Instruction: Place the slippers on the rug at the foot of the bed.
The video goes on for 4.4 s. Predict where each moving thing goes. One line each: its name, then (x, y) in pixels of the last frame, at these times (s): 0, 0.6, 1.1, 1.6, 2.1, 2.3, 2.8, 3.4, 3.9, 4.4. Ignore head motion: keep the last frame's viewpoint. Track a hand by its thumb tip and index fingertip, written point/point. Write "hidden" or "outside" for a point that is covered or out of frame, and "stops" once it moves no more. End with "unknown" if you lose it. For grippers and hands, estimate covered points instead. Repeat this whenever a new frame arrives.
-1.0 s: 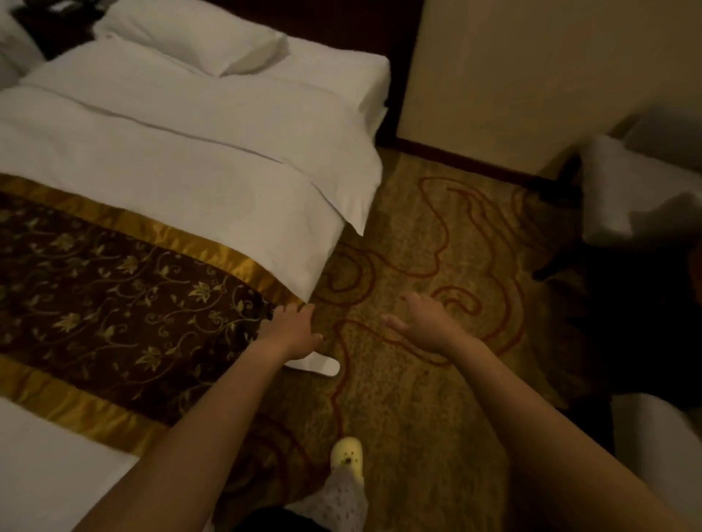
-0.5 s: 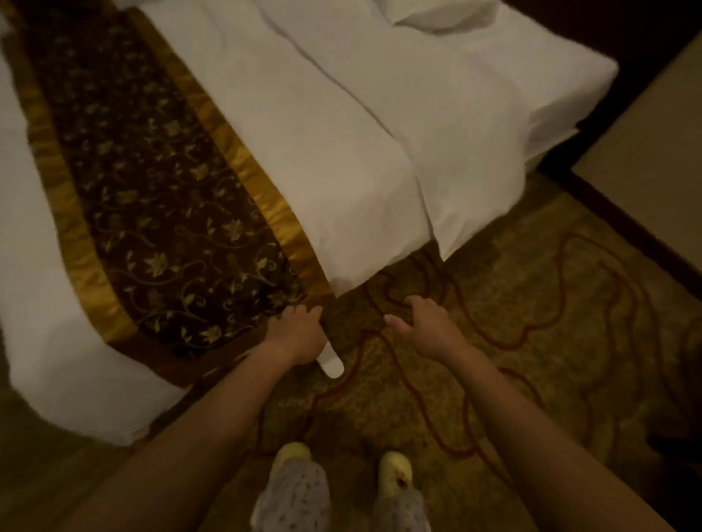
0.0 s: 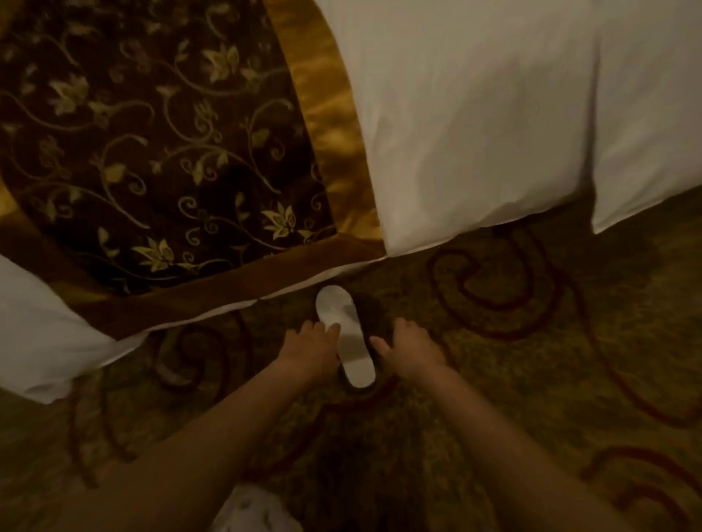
white slipper with dark trim: (346, 336) (346, 336) (350, 328) (365, 356) (391, 350) (391, 343) (391, 343) (390, 344) (388, 331) (358, 313)
white slipper with dark trim: hidden hidden (334, 338) (326, 361) (318, 357) (316, 355) (330, 360) (333, 364) (334, 371) (318, 384)
left hand: (339, 356)/(337, 324) (329, 329)/(316, 328) (342, 321)/(340, 323) (340, 331)/(341, 325) (314, 329)/(306, 328) (310, 325)/(297, 316) (328, 348)/(322, 336) (347, 330)/(336, 292) (334, 312)/(329, 305) (319, 296)/(317, 301)
right hand: (372, 336)/(392, 330) (334, 360)/(365, 321) (352, 336)/(360, 329) (374, 302)/(391, 296) (388, 300)/(404, 294) (382, 293)/(400, 285) (333, 323)/(346, 316) (379, 331)/(414, 313) (393, 316)/(396, 315) (383, 304)/(388, 300)

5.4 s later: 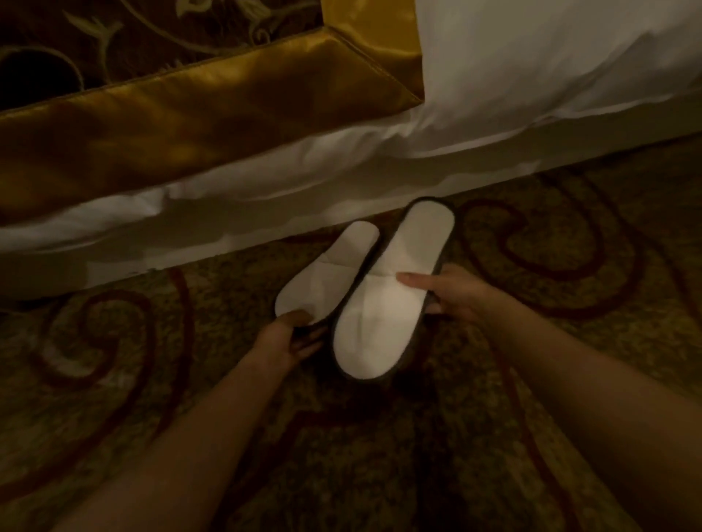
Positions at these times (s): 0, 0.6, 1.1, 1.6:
white slipper with dark trim: (395, 289) (426, 300) stops
white slipper with dark trim: (327, 275) (337, 303) (341, 311) (341, 311)
left hand: (313, 315)/(311, 313) (348, 354)/(332, 349) (375, 298)/(315, 278) (374, 316)/(314, 289)
right hand: (393, 275)/(402, 266) (420, 269)/(442, 250) (391, 293)/(425, 251) (394, 291)/(422, 251)

